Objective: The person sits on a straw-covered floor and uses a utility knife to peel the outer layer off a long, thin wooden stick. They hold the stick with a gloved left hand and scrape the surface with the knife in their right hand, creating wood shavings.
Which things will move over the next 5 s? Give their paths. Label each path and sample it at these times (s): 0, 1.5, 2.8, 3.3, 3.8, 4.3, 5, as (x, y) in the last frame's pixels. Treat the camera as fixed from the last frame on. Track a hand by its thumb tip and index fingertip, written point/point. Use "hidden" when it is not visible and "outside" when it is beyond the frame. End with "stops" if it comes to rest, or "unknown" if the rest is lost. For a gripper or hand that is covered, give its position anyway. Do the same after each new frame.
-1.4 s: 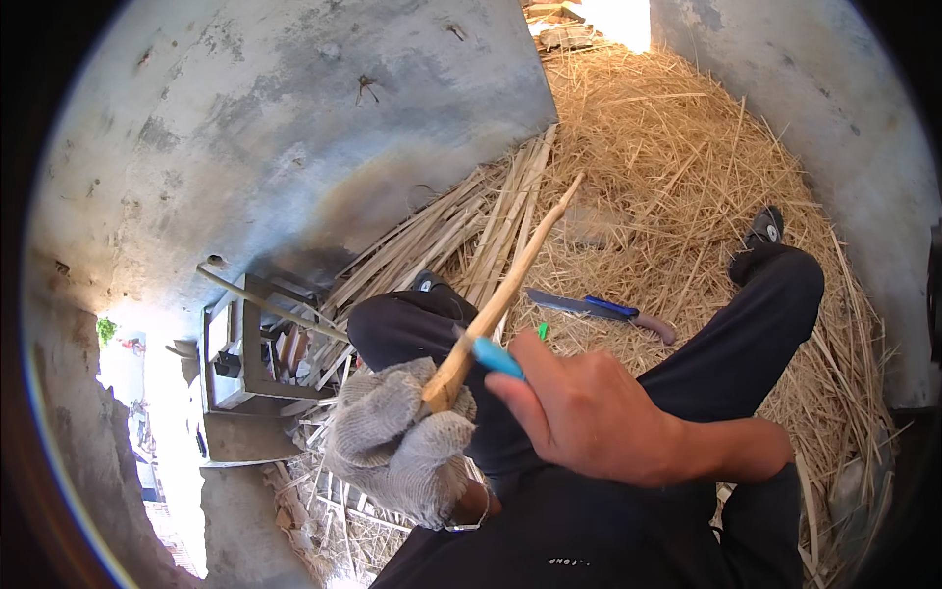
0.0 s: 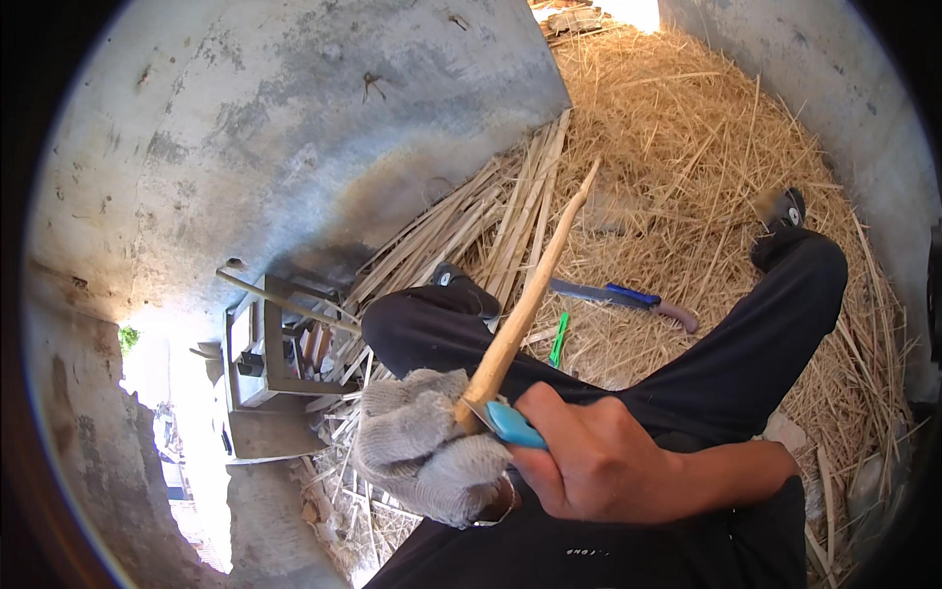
long peeled wooden stick: (536, 289) (538, 260) (519, 232) (531, 249) (522, 259) (525, 251) (513, 262)
light blue utility knife: (515, 426) (507, 340) (522, 279) (520, 319) (556, 271) (517, 334) (515, 336)
left hand: (465, 432)/(430, 396) (453, 395)/(387, 362) (378, 376)/(386, 365) (369, 396)/(383, 398) (419, 443)/(376, 415) (374, 419)/(372, 398) (383, 432)/(384, 418)
right hand: (492, 453)/(533, 430) (502, 360)/(536, 353) (521, 302)/(545, 297) (523, 332)/(546, 320) (538, 306)/(558, 298) (519, 341)/(542, 333) (510, 370)/(544, 351)

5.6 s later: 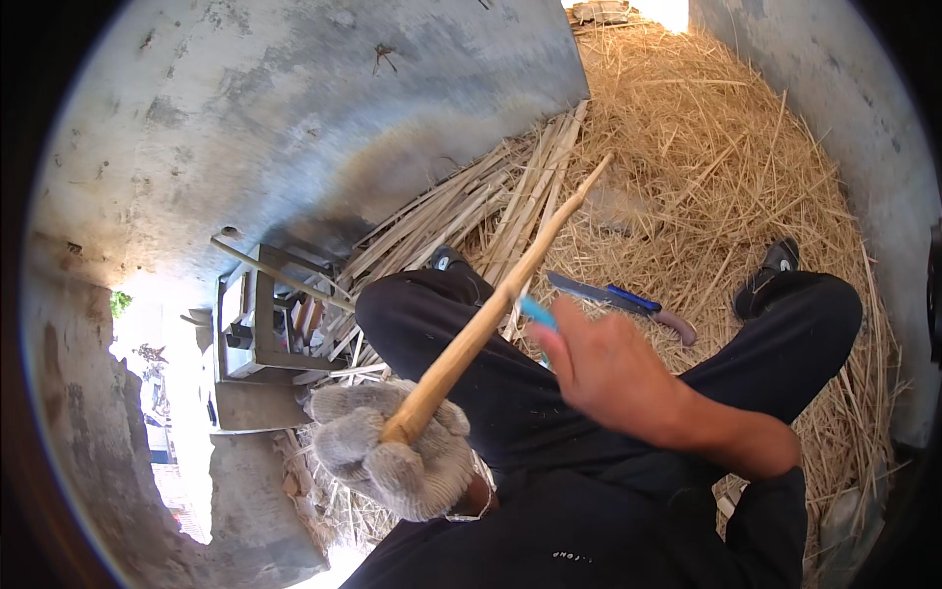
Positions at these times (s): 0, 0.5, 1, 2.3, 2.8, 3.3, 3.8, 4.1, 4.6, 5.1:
long peeled wooden stick: (517, 277) (520, 286) (524, 285) (524, 280) (541, 273) (530, 278) (544, 276) (535, 272) (519, 279) (510, 277)
light blue utility knife: (539, 314) (497, 387) (498, 391) (512, 321) (494, 367) (522, 295) (540, 284) (549, 280) (534, 282) (526, 278)
left hand: (377, 444)/(372, 423) (395, 456)/(378, 428) (413, 448)/(385, 415) (398, 440)/(366, 402) (399, 451)/(365, 408) (368, 430)/(364, 375) (396, 442)/(367, 397) (373, 431)/(350, 390) (373, 441)/(355, 399) (351, 425)/(331, 369)
right hand: (519, 346)/(559, 337) (484, 436)/(532, 419) (485, 432)/(532, 415) (503, 347)/(544, 340) (483, 399)/(524, 378) (514, 322)/(551, 320) (530, 323)/(555, 319) (539, 304)/(564, 302) (533, 296)/(555, 287) (521, 298)/(547, 295)

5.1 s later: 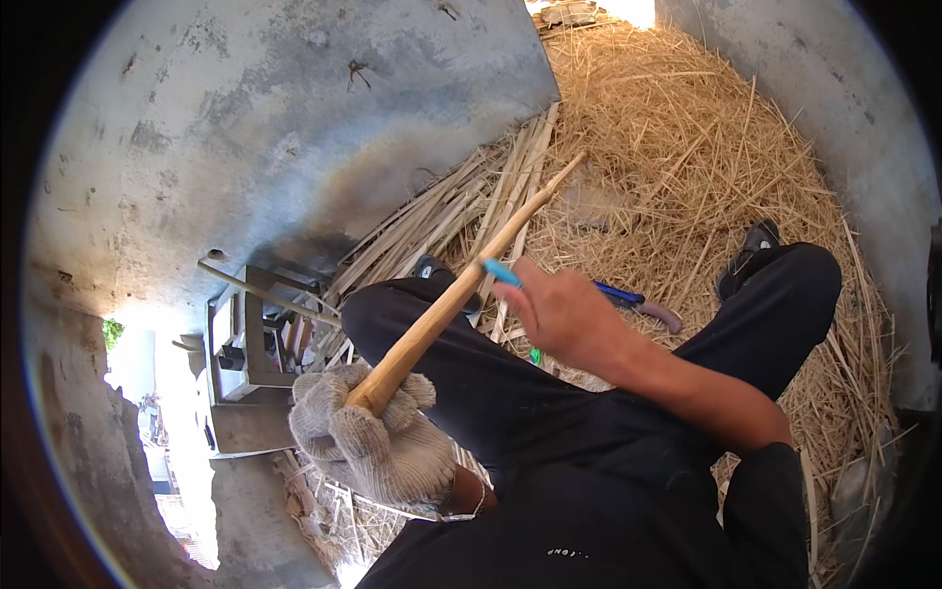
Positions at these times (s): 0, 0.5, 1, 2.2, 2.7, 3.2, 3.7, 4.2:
long peeled wooden stick: (480, 267) (481, 261) (483, 261) (485, 272) (482, 270) (485, 254) (490, 250) (482, 267)
light blue utility knife: (502, 274) (529, 236) (505, 265) (519, 270) (511, 270) (512, 259) (508, 247) (551, 217)
left hand: (337, 415)/(318, 366) (313, 395)/(317, 363) (337, 404)/(313, 366) (358, 411)/(321, 386) (384, 412)/(327, 402) (318, 402)/(328, 384) (318, 391)/(323, 376) (356, 418)/(338, 398)
right hand: (499, 293)/(524, 289) (521, 261)/(543, 265) (499, 294)/(522, 292) (511, 287)/(539, 290) (499, 295)/(523, 294) (498, 285)/(521, 284) (502, 258)/(520, 267) (546, 232)/(560, 241)

